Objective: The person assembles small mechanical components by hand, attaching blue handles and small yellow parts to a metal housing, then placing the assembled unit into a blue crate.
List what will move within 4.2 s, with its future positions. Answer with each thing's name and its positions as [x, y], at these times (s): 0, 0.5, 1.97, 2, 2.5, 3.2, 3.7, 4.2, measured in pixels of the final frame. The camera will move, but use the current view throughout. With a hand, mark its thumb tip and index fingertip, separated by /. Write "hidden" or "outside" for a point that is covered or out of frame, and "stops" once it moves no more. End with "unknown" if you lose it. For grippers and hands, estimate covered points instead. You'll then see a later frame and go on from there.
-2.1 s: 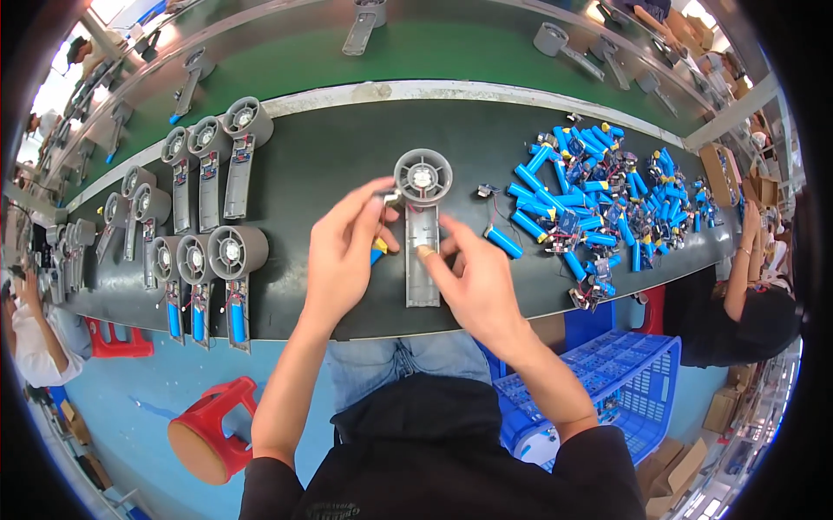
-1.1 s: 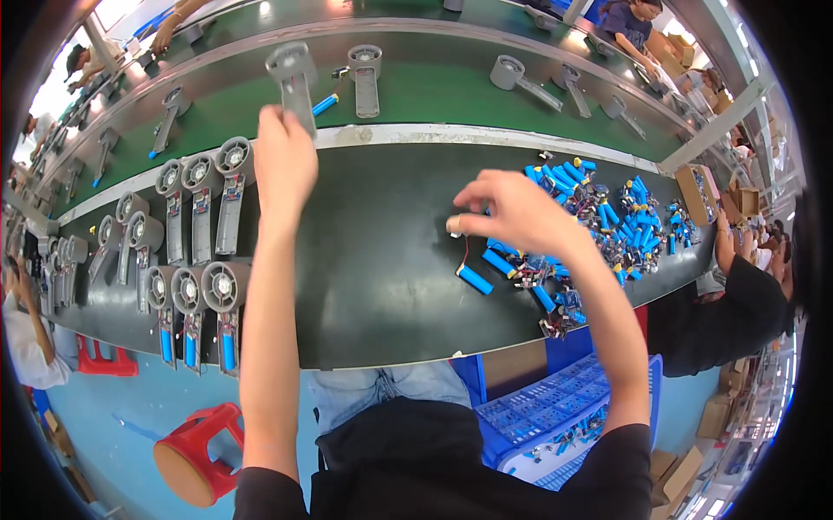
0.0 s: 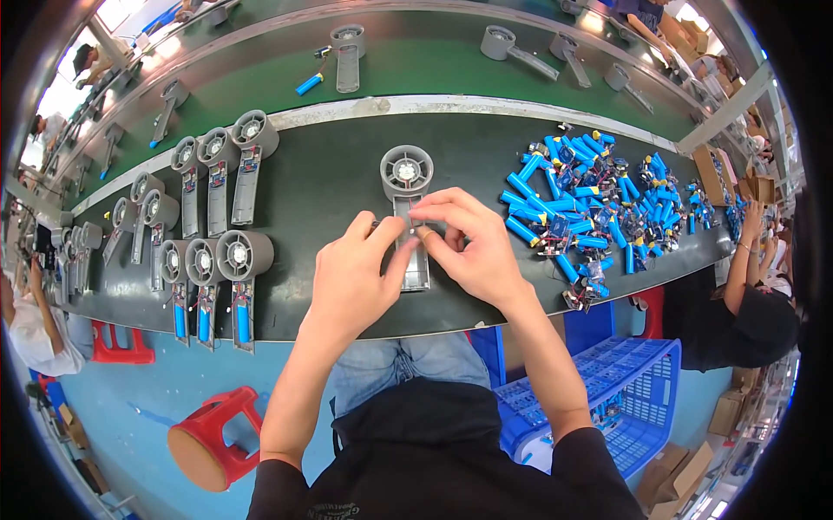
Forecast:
grey fan housing: [409, 205] [409, 205] [409, 205] [409, 205] [409, 205] [409, 205] [409, 205] [363, 93]
grey fan housing: [513, 49] [513, 49] [513, 49] [513, 49] [513, 49] [513, 49] [513, 49] [411, 43]
blue battery with circuit board: [380, 231] [383, 247] [400, 237] [401, 237] [401, 244] [398, 251] [381, 254] [373, 160]
left hand: [399, 238]/[399, 227] [388, 232]/[390, 206] [397, 250]/[403, 217] [396, 250]/[403, 218] [394, 255]/[406, 227] [397, 254]/[408, 222] [396, 257]/[400, 226] [358, 104]/[339, 86]
right hand: [425, 235]/[414, 219] [413, 224]/[414, 213] [416, 235]/[417, 224] [416, 234]/[416, 223] [419, 239]/[417, 231] [418, 234]/[420, 228] [414, 241]/[415, 229] [442, 49]/[453, 49]

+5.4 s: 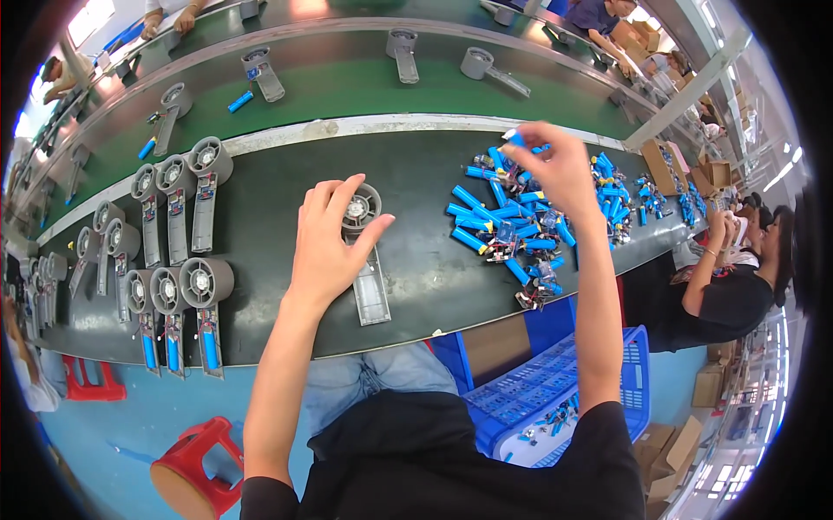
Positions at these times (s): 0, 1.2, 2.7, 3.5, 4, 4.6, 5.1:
grey fan housing: [364, 240] [366, 241] [366, 241] [366, 241] [352, 133] [314, 70] [314, 70]
grey fan housing: [404, 53] [404, 53] [404, 53] [404, 53] [404, 53] [275, 62] [341, 205]
grey fan housing: [491, 69] [491, 69] [491, 69] [491, 69] [491, 69] [371, 48] [378, 64]
blue battery with circuit board: [517, 140] [293, 270] [349, 249] [346, 258] [301, 134] [284, 102] [284, 102]
left hand: [383, 222]/[360, 181] [375, 277]/[362, 276] [345, 269]/[346, 240] [343, 276]/[356, 249] [316, 135]/[327, 127] [263, 84]/[261, 88] [336, 257]/[337, 262]
right hand: [510, 149]/[515, 137] [397, 255]/[375, 244] [362, 256]/[363, 246] [366, 258]/[369, 252] [360, 151]/[374, 124] [412, 78]/[416, 75] [496, 242]/[505, 218]

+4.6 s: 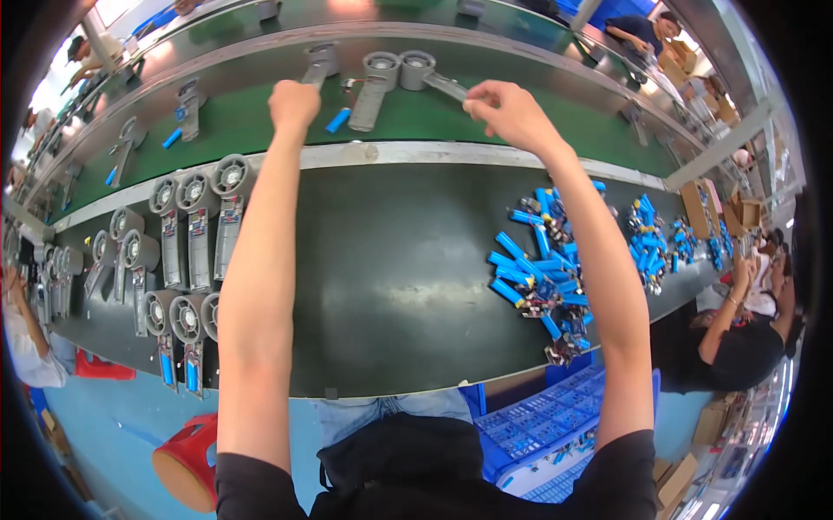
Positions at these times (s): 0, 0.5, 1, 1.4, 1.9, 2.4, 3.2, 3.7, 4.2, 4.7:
grey fan housing: [318, 68] [388, 255] [401, 286] stops
grey fan housing: [431, 75] [446, 109] stops
blue battery with circuit board: hidden [542, 304] [554, 328] [468, 419] [371, 410] [367, 329] [378, 320] [385, 321] [370, 328] [357, 322]
left hand: [303, 89]/[301, 92] [372, 298]/[372, 300] [401, 316]/[397, 292] [427, 356]/[441, 338] [350, 319]/[342, 297] [383, 272]/[380, 266] [374, 296]/[375, 264] [369, 296]/[376, 264] [366, 301]/[379, 273] [363, 274]/[378, 253]
right hand: [467, 104]/[470, 99] [535, 291]/[546, 267] [571, 287]/[572, 265] [406, 292]/[417, 261] [426, 290]/[428, 270] [396, 281]/[395, 266] [392, 277]/[392, 267] [394, 281]/[396, 270] [395, 284]/[395, 277] [409, 299]/[428, 259]

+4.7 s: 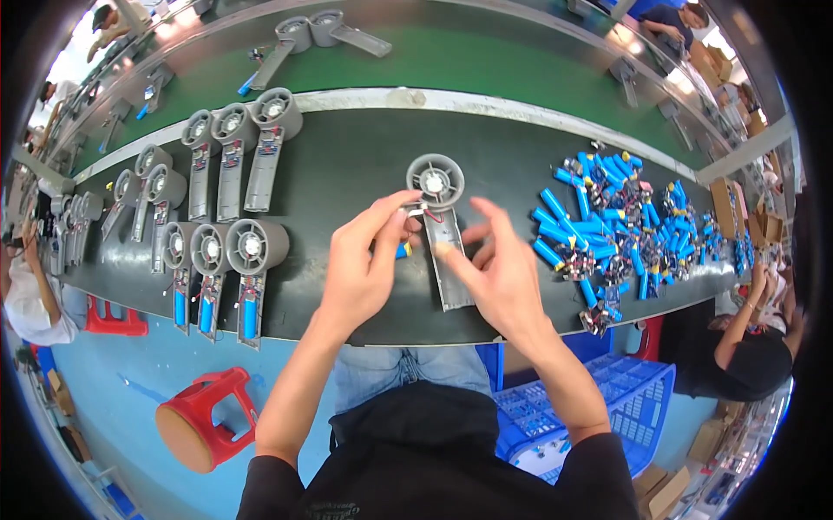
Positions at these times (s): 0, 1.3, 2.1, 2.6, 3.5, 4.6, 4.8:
grey fan housing: [440, 221] [354, 45] stops
grey fan housing: [345, 32] [444, 214] [453, 236] stops
blue battery with circuit board: [405, 244] [439, 51] stops
blue battery with circuit board: hidden [581, 249] [543, 202] [449, 268] [385, 263] [418, 241] [389, 265]
left hand: [402, 215]/[419, 194] [413, 253]/[406, 201] [499, 267]/[501, 225] [390, 280]/[394, 225] [407, 238]/[411, 233] stops
right hand: [446, 249]/[468, 209] [569, 254]/[583, 236] [549, 234]/[552, 209] [478, 248]/[448, 274] [434, 240]/[428, 225] [434, 246]/[437, 232] [433, 252]/[434, 238]

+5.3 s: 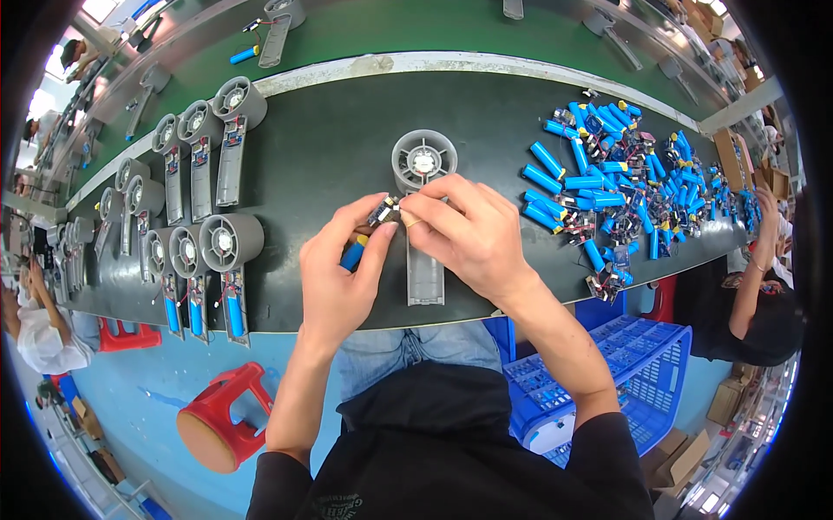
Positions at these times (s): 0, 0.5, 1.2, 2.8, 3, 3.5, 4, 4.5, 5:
grey fan housing: [424, 205] [424, 205] [424, 205] [395, 184] [332, 4] outside stops
grey fan housing: [513, 6] [513, 6] [513, 6] [513, 6] [513, 6] outside [392, 144] [419, 215] [418, 207]
blue battery with circuit board: [358, 244] [375, 242] [396, 224] [380, 176] [329, 22] [326, 19] [220, 72] stops
left hand: [384, 224]/[382, 200] [393, 237]/[389, 198] [392, 239]/[397, 201] [383, 188]/[388, 156] [330, 18]/[331, 10] [342, 40]/[328, 19] [405, 122]/[361, 75] [419, 177]/[394, 136] [410, 180]/[390, 140]
right hand: [414, 221]/[411, 207] [414, 219]/[416, 208] [419, 217]/[421, 208] [427, 221]/[450, 162] [370, 37]/[389, 13] [420, 9]/outside [397, 218]/[418, 159] [583, 126]/[590, 121] [592, 89]/[598, 85]

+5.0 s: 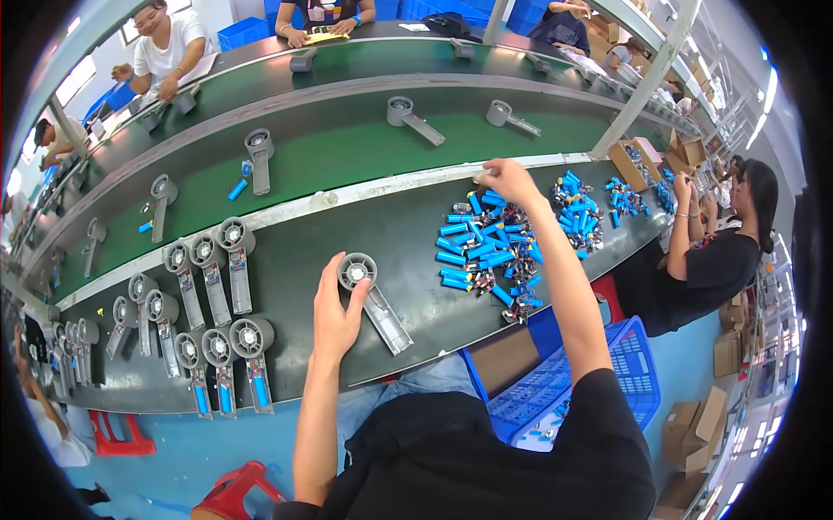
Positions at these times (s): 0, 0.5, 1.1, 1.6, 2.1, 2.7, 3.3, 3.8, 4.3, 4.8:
grey fan housing: [371, 296] [370, 297] [370, 297] [370, 297] [370, 297] [370, 297] [370, 297] [370, 297] [369, 292] [272, 156]
blue battery with circuit board: [487, 190] [407, 233] [355, 311] [356, 306] [357, 302] [360, 295] [358, 297] [357, 304] [338, 296] [244, 174]
left hand: [362, 280]/[343, 255] [367, 266]/[349, 219] [375, 327]/[370, 325] [354, 325]/[357, 317] [348, 335]/[345, 306] [357, 330]/[353, 303] [361, 331]/[361, 306] [356, 333]/[361, 308] [345, 309]/[349, 288] [268, 179]/[241, 168]
right hand: [481, 172]/[487, 165] [423, 220]/[418, 193] [400, 316]/[383, 308] [373, 319]/[363, 310] [368, 314]/[363, 305] [372, 314]/[367, 307] [374, 312]/[373, 306] [375, 315]/[372, 309] [382, 314]/[383, 289] [298, 148]/[312, 139]

